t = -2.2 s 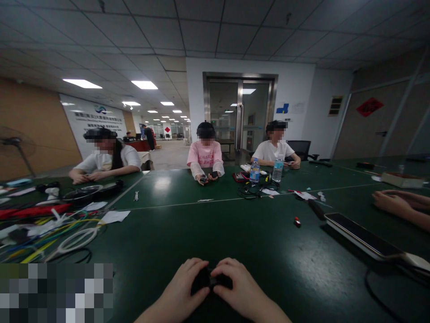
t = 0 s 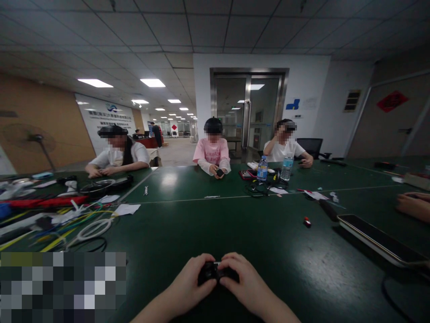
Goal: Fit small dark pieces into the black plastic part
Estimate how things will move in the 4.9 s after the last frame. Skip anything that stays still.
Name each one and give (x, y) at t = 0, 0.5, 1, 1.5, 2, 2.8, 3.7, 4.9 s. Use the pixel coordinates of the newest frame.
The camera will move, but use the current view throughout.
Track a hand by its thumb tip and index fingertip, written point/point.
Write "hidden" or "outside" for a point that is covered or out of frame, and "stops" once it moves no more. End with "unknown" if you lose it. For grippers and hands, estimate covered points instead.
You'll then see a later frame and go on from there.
small dark piece: (220, 273) (243, 238) (250, 235) (250, 235) (249, 235) (245, 236) (244, 237) (219, 270)
right hand: (224, 282)/(216, 272) (243, 242)/(243, 232) (253, 236)/(251, 230) (252, 236)/(252, 229) (250, 238)/(250, 231) (247, 239)/(246, 231) (246, 240)/(245, 233) (223, 276)/(217, 267)

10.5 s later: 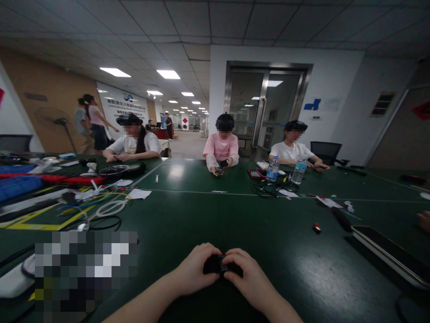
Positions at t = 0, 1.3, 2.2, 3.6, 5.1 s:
small dark piece: (224, 266) (225, 267) (228, 260) (257, 233) (251, 234)
right hand: (228, 275)/(221, 267) (228, 276)/(222, 265) (231, 266)/(226, 257) (259, 233)/(256, 230) (253, 236)/(252, 233)

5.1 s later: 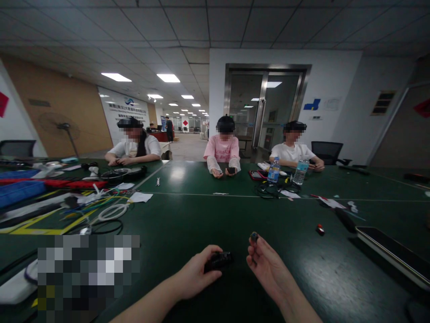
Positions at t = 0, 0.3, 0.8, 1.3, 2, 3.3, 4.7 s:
small dark piece: (254, 237) (249, 239) (226, 265) (226, 268) (225, 268) (225, 267) (224, 264)
right hand: (256, 239)/(254, 236) (251, 243)/(250, 235) (230, 272)/(225, 261) (230, 275)/(223, 265) (231, 271)/(223, 265) (232, 272)/(226, 266) (232, 272)/(224, 261)

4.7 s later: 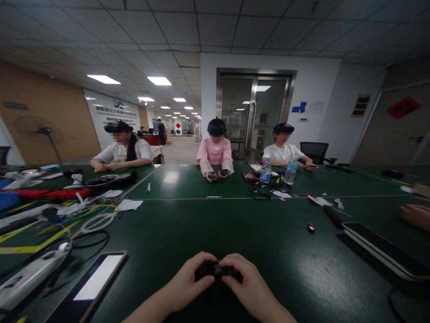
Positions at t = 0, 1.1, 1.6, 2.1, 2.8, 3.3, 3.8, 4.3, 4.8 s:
left hand: (211, 281)/(217, 263) (214, 280)/(212, 273) (215, 280)/(214, 277) (215, 279)/(214, 278) (213, 283)/(211, 271) (213, 288)/(218, 264) (214, 290)/(217, 266) (213, 288)/(219, 265) (212, 290)/(220, 268)
right hand: (226, 278)/(218, 267) (226, 279)/(217, 269) (226, 279)/(222, 276) (226, 280)/(223, 276) (223, 280)/(218, 271) (223, 281)/(218, 273) (224, 282)/(216, 269) (223, 282)/(217, 270) (224, 286)/(217, 274)

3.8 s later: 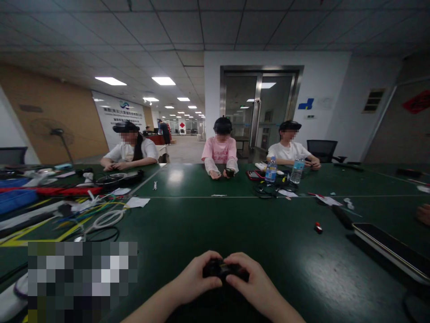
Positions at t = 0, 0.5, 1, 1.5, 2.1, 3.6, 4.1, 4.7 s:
small dark piece: (225, 270) (226, 271) (225, 271) (226, 273) (226, 272) (239, 247) (258, 236) (261, 234)
right hand: (231, 278)/(223, 265) (229, 278)/(223, 267) (230, 282)/(223, 270) (230, 284)/(223, 271) (230, 283)/(223, 272) (241, 253)/(238, 241) (261, 237)/(258, 228) (264, 235)/(261, 231)

